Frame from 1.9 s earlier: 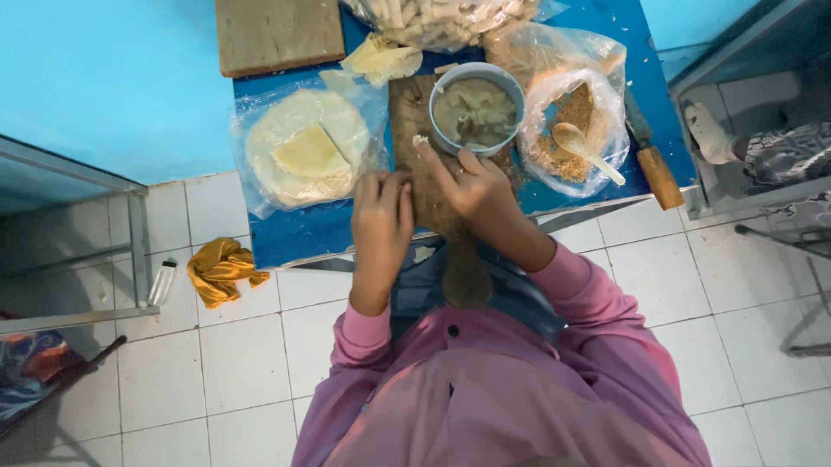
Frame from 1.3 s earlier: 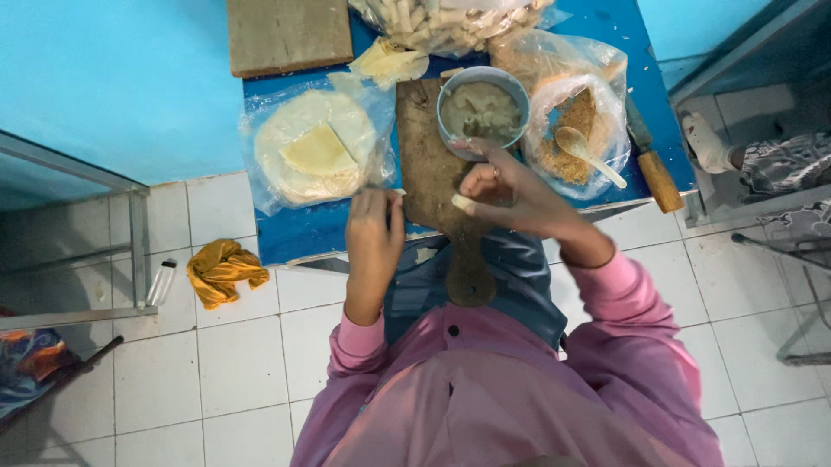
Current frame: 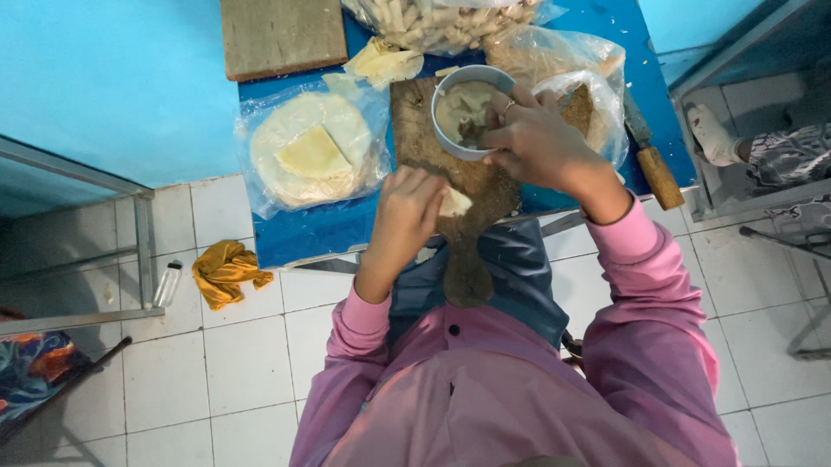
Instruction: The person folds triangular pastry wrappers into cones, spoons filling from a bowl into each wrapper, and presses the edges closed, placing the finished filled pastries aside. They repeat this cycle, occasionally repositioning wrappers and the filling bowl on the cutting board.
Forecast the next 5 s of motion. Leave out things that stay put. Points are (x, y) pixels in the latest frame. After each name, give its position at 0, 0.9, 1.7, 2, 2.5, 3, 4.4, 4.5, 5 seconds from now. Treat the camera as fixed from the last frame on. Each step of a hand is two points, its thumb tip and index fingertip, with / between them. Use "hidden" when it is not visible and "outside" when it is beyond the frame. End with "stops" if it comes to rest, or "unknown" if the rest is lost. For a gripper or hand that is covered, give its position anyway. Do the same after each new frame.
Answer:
white plastic spoon: (583, 149) (583, 149) (583, 149) (583, 149) (583, 149) (582, 147) (581, 155) (580, 154) (487, 211)
triangular pastry wrapper: (453, 202) (472, 190) (460, 214) stops
left hand: (444, 192)/(443, 188) (465, 207)/(460, 182) (446, 200)/(439, 201) (438, 212)/(432, 203) (436, 222)/(431, 220) (436, 222)/(431, 220) (432, 224)/(427, 214) stops
right hand: (492, 167)/(482, 147) (508, 152)/(495, 134) (516, 180)/(520, 145) (482, 223)/(481, 192) (466, 225)/(464, 190) (578, 174)/(592, 150) (622, 160)/(643, 139) (627, 161)/(648, 139) (534, 209)/(545, 188)

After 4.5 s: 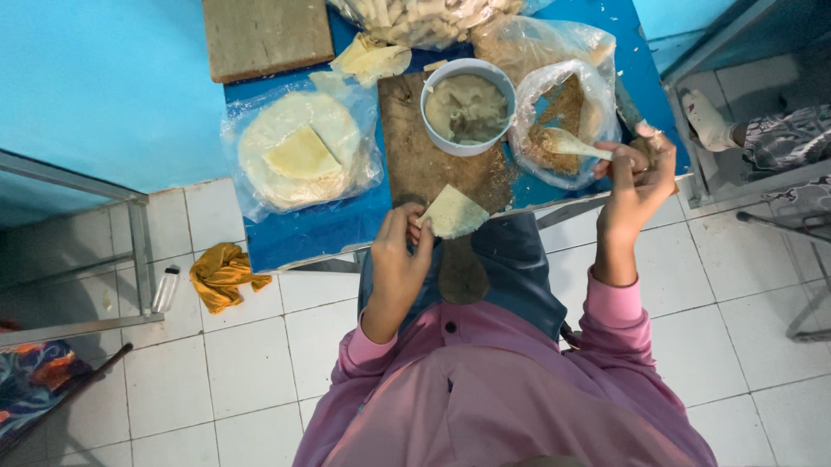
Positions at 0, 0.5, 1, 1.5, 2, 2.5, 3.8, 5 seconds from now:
white plastic spoon: (574, 145) (481, 206) (543, 176) (566, 141) stops
triangular pastry wrapper: (454, 213) (454, 213) (459, 213) (461, 211) (458, 210) (451, 202) (451, 197) (439, 187)
left hand: (426, 222)/(421, 210) (430, 222)/(422, 206) (437, 221)/(432, 209) (440, 230)/(446, 217) (447, 232)/(449, 218) (445, 231)/(449, 217) (446, 226)/(447, 216) (420, 195)/(423, 180)
right hand: (621, 150)/(642, 128) (528, 202)/(539, 181) (572, 204)/(593, 206) (482, 222)/(505, 184) (473, 222)/(497, 189) (464, 235)/(468, 205) (461, 220)/(456, 191) (454, 195)/(441, 163)

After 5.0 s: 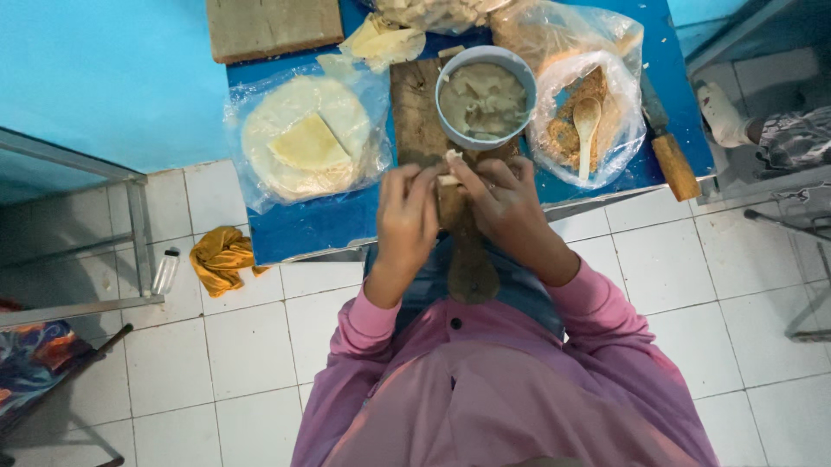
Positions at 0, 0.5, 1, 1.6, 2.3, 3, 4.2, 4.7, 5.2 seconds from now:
plastic bag of brown filling: (579, 96) (579, 96) (579, 96) (579, 96) (565, 107) (581, 108) (585, 93) stops
stack of triangular wrappers: (309, 144) (309, 144) (309, 144) (309, 144) (309, 144) (309, 144) hidden (320, 148) (317, 193)
triangular pastry wrapper: (449, 180) (468, 171) hidden hidden hidden hidden hidden hidden hidden
left hand: (429, 188)/(433, 173) (438, 258)/(437, 235) (420, 257)/(434, 247) (440, 210)/(444, 192) (519, 32)/(538, 16) (563, 16)/(563, 12) (369, 73)/(369, 62) (316, 136)/(309, 126) (300, 194)/(294, 189)
right hand: (464, 189)/(452, 156) (476, 177)/(474, 153) outside (626, 10)/outside (624, 42)/outside (614, 31)/outside (654, 99)/(673, 36) (526, 170)/(534, 145) (409, 185)/(394, 151)

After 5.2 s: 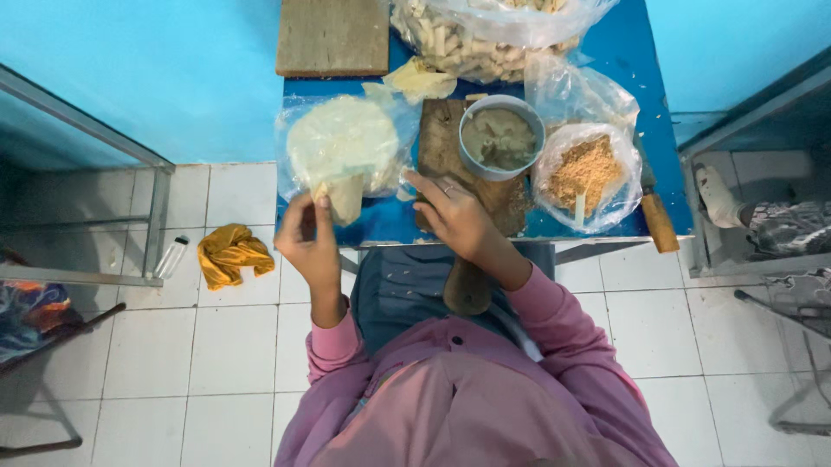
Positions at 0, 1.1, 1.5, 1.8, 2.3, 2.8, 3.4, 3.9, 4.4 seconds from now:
stack of triangular wrappers: (340, 196) (578, 270) (576, 261) (569, 256) (571, 251) (558, 247) (556, 244) (549, 246) (548, 249)
left hand: (324, 196)/(319, 191) (428, 238)/(429, 226) (439, 220)/(443, 202) (507, 254)/(519, 237) (455, 198)/(473, 183) (437, 181)/(457, 164) (375, 213)/(389, 192) (340, 236)/(361, 218) (460, 288)/(474, 283)
right hand: (422, 205)/(414, 172) (571, 282)/(636, 237) (568, 271)/(626, 229) (562, 267)/(610, 226) (564, 262)/(606, 222) (552, 255)/(589, 218) stops

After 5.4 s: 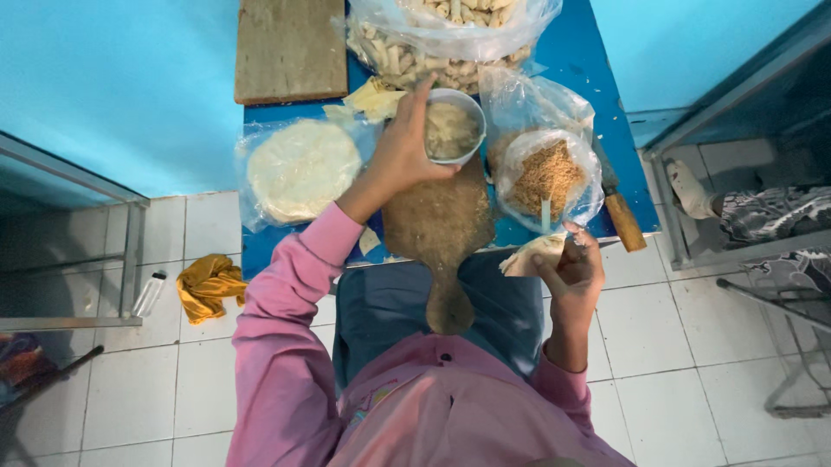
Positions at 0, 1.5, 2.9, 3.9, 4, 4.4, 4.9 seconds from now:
stack of triangular wrappers: (535, 256) (495, 205) (388, 251) (351, 241) stops
triangular pastry wrapper: hidden hidden (474, 195) (451, 225) (451, 225) (444, 225) (443, 225)
left hand: (456, 169)/(428, 74) (464, 309)/(467, 285) (381, 243)/(382, 232) (450, 258)/(439, 227) (451, 260)/(439, 231) (443, 258)/(435, 236) (430, 249)/(422, 231)
right hand: (538, 260)/(568, 224) (504, 220)/(545, 203) (496, 190)/(523, 160) (497, 161)/(477, 156) (491, 160)/(471, 149) (465, 227)/(443, 207) (477, 223)/(456, 202)

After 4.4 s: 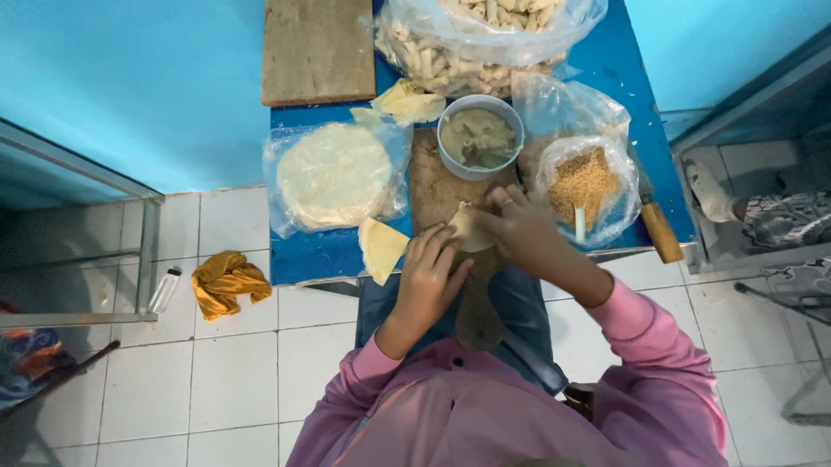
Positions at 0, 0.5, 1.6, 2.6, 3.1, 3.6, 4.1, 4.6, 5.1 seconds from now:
white plastic spoon: (579, 221) (579, 221) (611, 184) (557, 220) (473, 247) (588, 212) (564, 205) stops
left hand: (468, 264)/(461, 241) (455, 254)/(448, 236) (445, 234)/(443, 223) (439, 243)/(433, 228) (441, 241)/(436, 225) (442, 246)/(446, 238) (452, 255)/(456, 245) stops
right hand: (489, 232)/(468, 211) (502, 228)/(482, 207) (633, 208)/(654, 198) (598, 223)/(622, 206) (511, 266)/(523, 260) (607, 236)/(635, 229) (490, 252)/(507, 220) (483, 249)/(502, 217) (470, 265)/(478, 234)

